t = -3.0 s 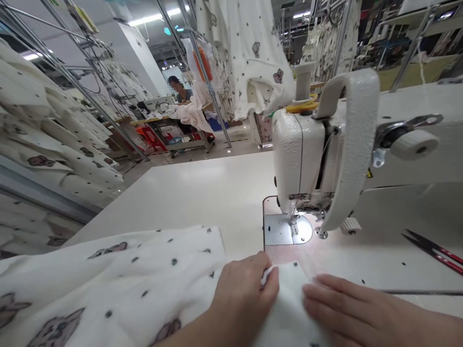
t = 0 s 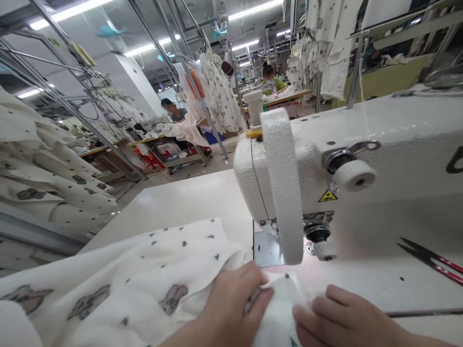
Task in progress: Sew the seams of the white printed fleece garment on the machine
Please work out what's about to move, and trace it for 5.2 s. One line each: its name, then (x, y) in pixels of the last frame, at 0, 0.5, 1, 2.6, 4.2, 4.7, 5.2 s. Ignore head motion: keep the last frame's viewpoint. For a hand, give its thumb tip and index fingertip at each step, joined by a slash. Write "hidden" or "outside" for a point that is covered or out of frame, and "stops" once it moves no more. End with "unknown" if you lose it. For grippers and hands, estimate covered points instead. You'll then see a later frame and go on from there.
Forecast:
white printed fleece garment: (156, 281) (171, 262) (177, 248) (169, 250) (148, 311) (150, 305) (160, 278)
left hand: (265, 287)/(263, 293) (272, 268)/(265, 276) (270, 250)/(266, 257) unknown

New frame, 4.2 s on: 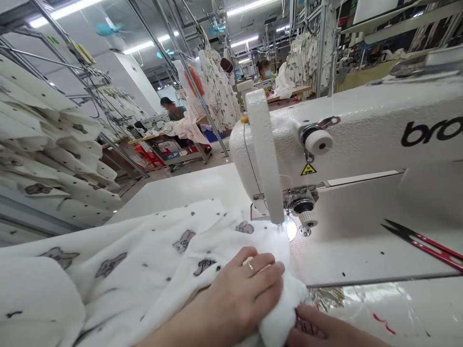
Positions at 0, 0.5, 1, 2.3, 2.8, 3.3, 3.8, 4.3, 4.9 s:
white printed fleece garment: (156, 275) (157, 271) (164, 252) (139, 289) (145, 270) (163, 246) (167, 248) (162, 256) (161, 260)
left hand: (273, 292)/(283, 287) (273, 304)/(284, 291) (276, 281)/(284, 279) (191, 342)/(207, 296) (265, 253)/(272, 252) (272, 242)/(275, 242) (275, 265)/(282, 258) (274, 266)/(281, 262) (290, 290)/(286, 277)

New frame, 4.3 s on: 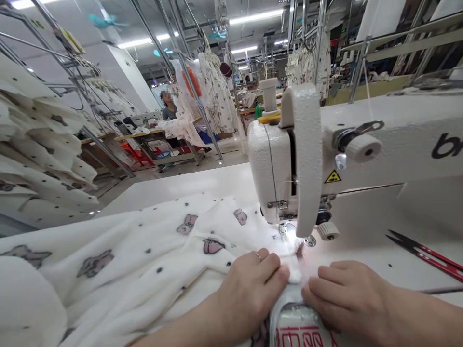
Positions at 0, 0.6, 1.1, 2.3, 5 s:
white printed fleece garment: (156, 270) (153, 274) (153, 280) (154, 280) (162, 255)
left hand: (283, 281)/(290, 276) (303, 309)/(296, 293) (285, 297)/(291, 300) (275, 304)/(292, 290) (263, 245)/(279, 247)
right hand: (325, 308)/(307, 305) (311, 287)/(305, 302) (315, 304)/(307, 311) (303, 278)/(302, 290) (296, 230)/(299, 244)

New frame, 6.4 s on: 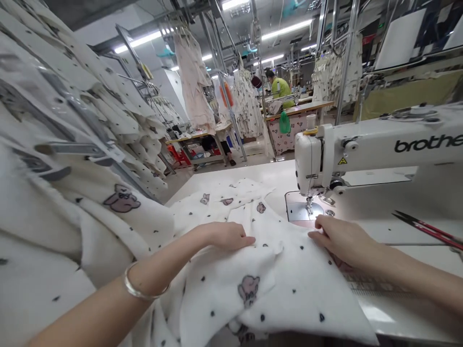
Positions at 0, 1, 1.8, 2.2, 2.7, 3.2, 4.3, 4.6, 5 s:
white printed fleece garment: (195, 270) (212, 259) (233, 227) (231, 226) (234, 222) (233, 222) (229, 230) stops
left hand: (257, 241)/(239, 251) (273, 263)/(257, 259) (312, 236)/(300, 242) (311, 237)/(309, 234) (310, 235)/(307, 236) (316, 231)/(310, 235) (312, 230)/(310, 234) (311, 229)/(313, 234) (307, 229)/(313, 230)
right hand: (315, 232)/(322, 239) (284, 295)/(283, 299) (333, 230)/(335, 231) (328, 237)/(326, 233) (325, 233)/(319, 222) (325, 234)/(315, 219) (321, 228)/(315, 230) (322, 228)/(318, 231) (322, 225)/(319, 228)

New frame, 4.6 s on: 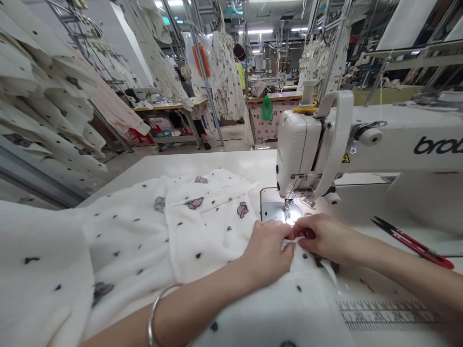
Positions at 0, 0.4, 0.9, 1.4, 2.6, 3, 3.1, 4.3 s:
white printed fleece garment: (174, 253) (174, 253) (184, 229) (185, 233) (197, 210) (195, 213) (194, 213) (202, 210)
left hand: (290, 243)/(292, 249) (286, 243)/(293, 243) (282, 219)/(284, 223) (287, 246)/(287, 228) (284, 230)/(286, 215) (285, 229)/(286, 213) (285, 228)/(287, 212) (276, 235)/(289, 228)
right hand: (304, 241)/(298, 244) (304, 238)/(299, 241) (294, 221)/(289, 226) (307, 233)/(292, 228) (306, 224)/(291, 215) stops

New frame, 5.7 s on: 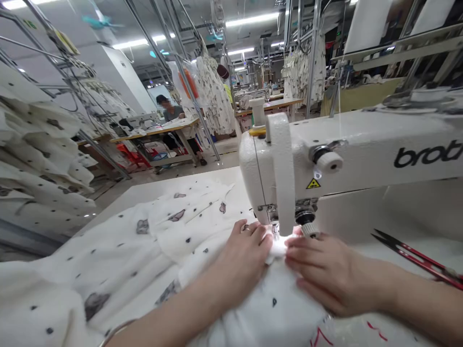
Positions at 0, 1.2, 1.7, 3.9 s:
white printed fleece garment: (163, 262) (159, 277) (152, 280) (175, 248)
left hand: (261, 255)/(272, 245) (251, 281)/(269, 262) (257, 289)/(274, 288) (275, 281)/(279, 289)
right hand: (302, 282)/(286, 269) (286, 255)/(272, 253) (286, 255)/(278, 259) (294, 285)/(292, 296)

